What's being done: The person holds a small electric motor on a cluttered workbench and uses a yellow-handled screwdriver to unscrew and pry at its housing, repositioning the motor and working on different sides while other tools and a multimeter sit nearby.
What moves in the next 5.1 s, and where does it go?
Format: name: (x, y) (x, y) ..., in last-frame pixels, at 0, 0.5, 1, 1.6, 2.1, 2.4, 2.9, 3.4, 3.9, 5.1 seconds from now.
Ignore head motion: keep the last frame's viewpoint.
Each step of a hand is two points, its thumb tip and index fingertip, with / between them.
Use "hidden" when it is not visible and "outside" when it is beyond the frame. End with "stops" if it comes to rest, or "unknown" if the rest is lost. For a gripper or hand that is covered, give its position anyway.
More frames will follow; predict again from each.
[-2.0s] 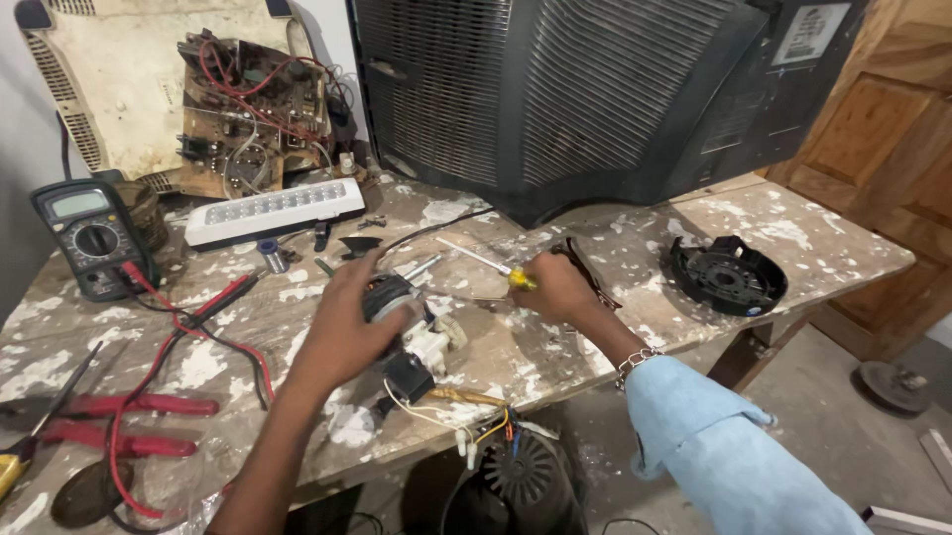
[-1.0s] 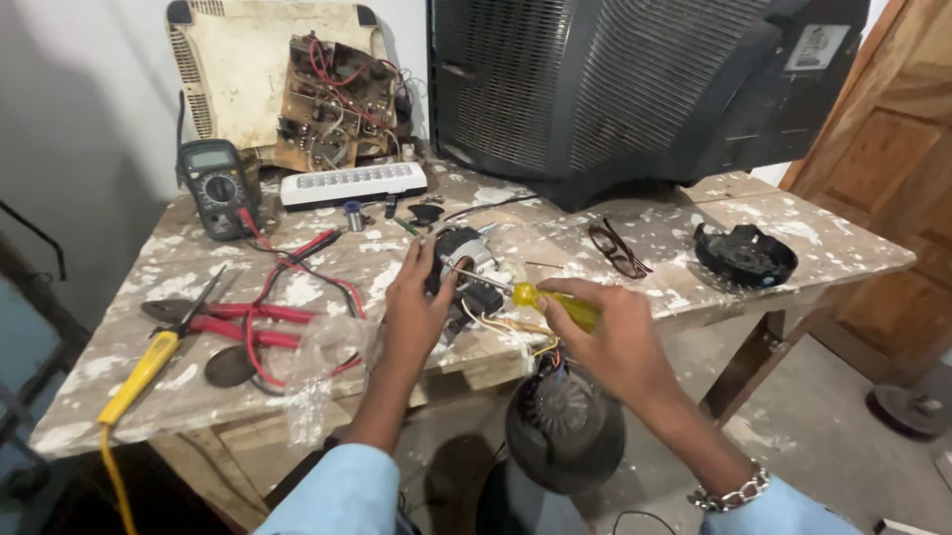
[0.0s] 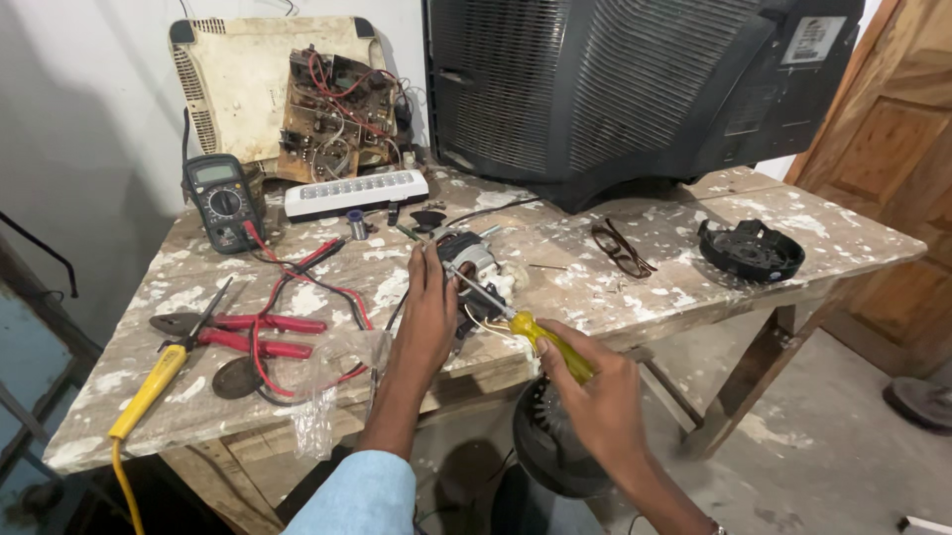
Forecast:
yellow-handled screwdriver: (521, 321) (523, 322) (522, 325) (521, 321) (523, 324) (520, 323) (520, 318) (522, 309) (527, 310) (496, 327)
right hand: (543, 350)/(544, 323) (545, 347)/(547, 324) (544, 351)/(545, 323) (545, 345)/(546, 319) (546, 348)/(546, 322) (545, 348)/(549, 320) (540, 324)/(529, 344) (528, 328)/(545, 320) (553, 321)/(533, 309) (509, 353)/(510, 320)

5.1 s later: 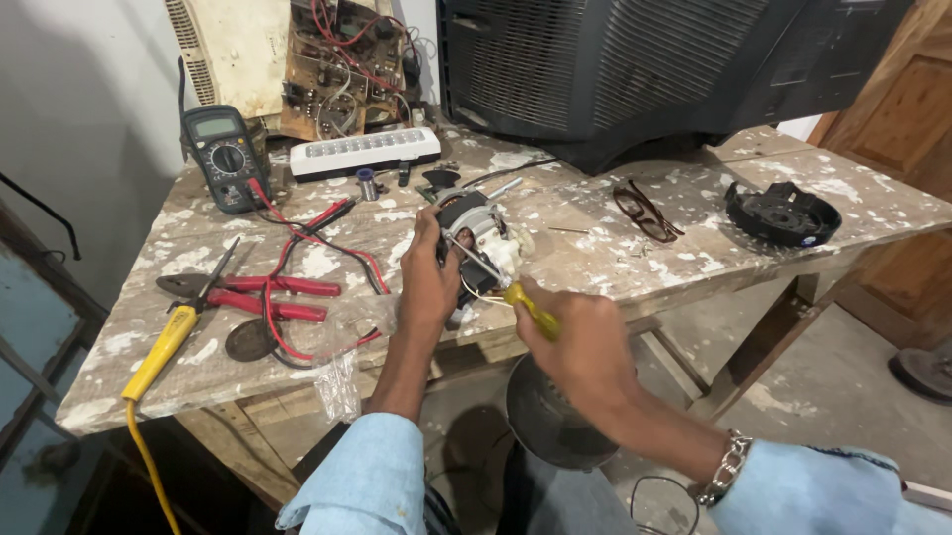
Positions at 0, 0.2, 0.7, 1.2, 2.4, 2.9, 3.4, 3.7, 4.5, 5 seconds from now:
yellow-handled screwdriver: (512, 293) (510, 296) (535, 291) (510, 298) (516, 273) (515, 280) (521, 288) (520, 296) (525, 285) (521, 282)
left hand: (465, 234)/(438, 204) (466, 237)/(446, 208) (464, 248)/(469, 228) (456, 246)/(458, 228) (468, 238)/(440, 199) stops
right hand: (525, 319)/(526, 285) (540, 342)/(509, 287) (542, 328)/(521, 271) (534, 322)/(520, 331) (547, 329)/(522, 280) (550, 328)/(521, 279) (532, 287)/(538, 330) (528, 317)/(524, 321) (537, 290)/(548, 283) (558, 333)/(528, 258)

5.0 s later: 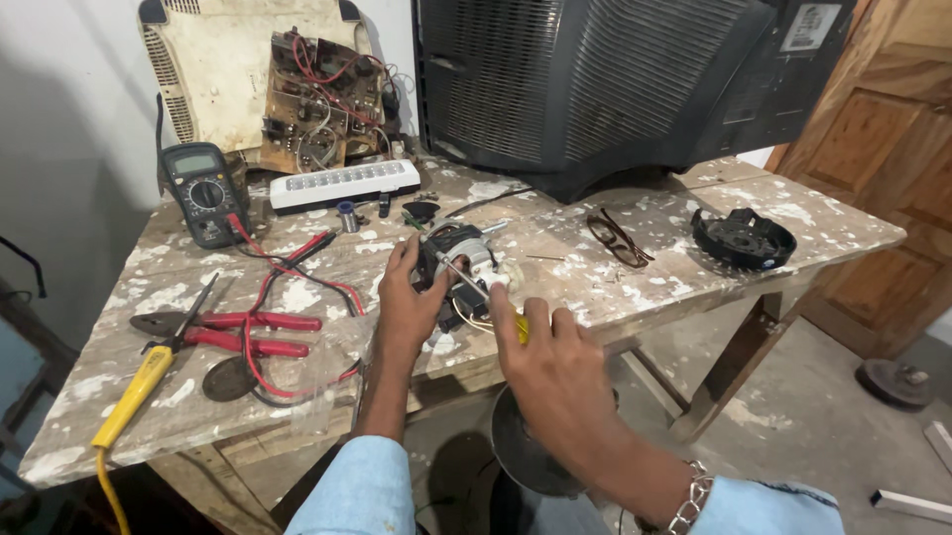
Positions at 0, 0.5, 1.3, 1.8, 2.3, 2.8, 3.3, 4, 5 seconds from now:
yellow-handled screwdriver: (501, 309) (513, 317) (496, 308) (491, 316) (486, 310) (497, 287) (483, 291) (485, 284) (478, 277)
left hand: (454, 267)/(414, 230) (460, 265)/(417, 233) (439, 279)/(450, 252) (427, 274)/(439, 254) (440, 269)/(414, 235) (446, 261)/(411, 229) (443, 257)/(410, 222) (447, 247)/(415, 208) (448, 254)/(413, 209)
right hand: (539, 358)/(507, 286) (525, 338)/(527, 297) (532, 350)/(512, 317) (508, 334)/(510, 351) (497, 333)/(487, 340) (551, 338)/(516, 281) (496, 336)/(498, 296) (537, 321)/(481, 260) (505, 312)/(501, 288)

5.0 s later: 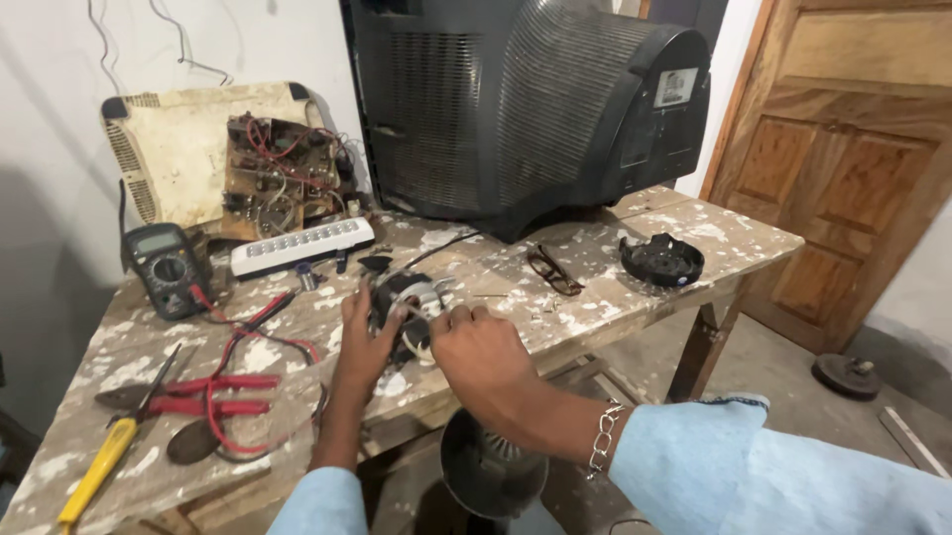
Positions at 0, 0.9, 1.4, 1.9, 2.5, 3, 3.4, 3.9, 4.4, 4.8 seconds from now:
yellow-handled screwdriver: (431, 320) (432, 350) (443, 349) (442, 353) (437, 342) (442, 337) (444, 338) (451, 345) (452, 347) (456, 355)
left hand: (406, 300)/(370, 263) (408, 310)/(383, 273) (400, 315)/(407, 302) (410, 306)/(374, 277) stops
right hand: (459, 350)/(454, 328) (454, 388)/(441, 352) (461, 381)/(452, 334) (453, 373)/(448, 372) (475, 391)/(442, 339) (477, 374)/(459, 345) (477, 365)/(475, 341) (491, 386)/(444, 343) (465, 351)/(452, 357) (469, 363)/(455, 360)

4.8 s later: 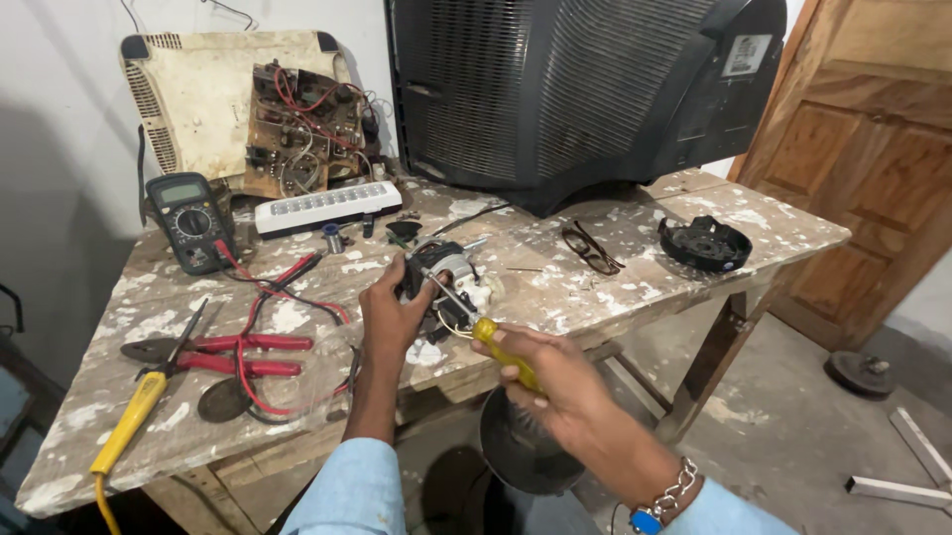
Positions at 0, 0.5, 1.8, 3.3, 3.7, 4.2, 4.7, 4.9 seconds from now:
left hand: (445, 276)/(404, 249) (441, 275)/(399, 246) (444, 274)/(407, 238) (422, 287)/(436, 269) (431, 279)/(385, 229) (435, 283)/(407, 247) (435, 283)/(409, 235) (429, 290)/(438, 263)
right hand: (498, 337)/(482, 334) (514, 351)/(477, 325) (494, 352)/(479, 347) (496, 358)/(493, 287) (493, 339)/(498, 361) (496, 334)/(491, 346) (536, 344)/(488, 311) (537, 347)/(481, 315)

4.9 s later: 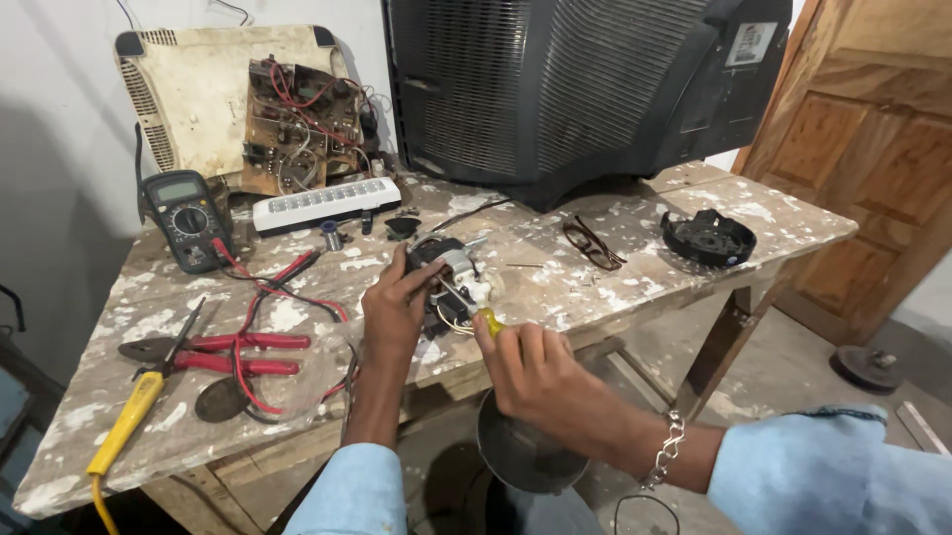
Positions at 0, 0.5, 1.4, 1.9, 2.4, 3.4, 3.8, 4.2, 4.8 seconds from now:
left hand: (429, 286)/(437, 260) (425, 283)/(431, 259) (436, 274)/(404, 240) (422, 283)/(433, 261) (434, 274)/(429, 252) (433, 278)/(431, 261) (435, 274)/(417, 235) (430, 277)/(413, 239) (434, 279)/(440, 262)
right hand: (538, 343)/(481, 312) (499, 346)/(492, 354) (527, 332)/(488, 301) (513, 350)/(518, 292) (508, 329)/(497, 334) (526, 355)/(474, 315) (506, 326)/(503, 310) (504, 346)/(494, 334) (525, 331)/(489, 292)

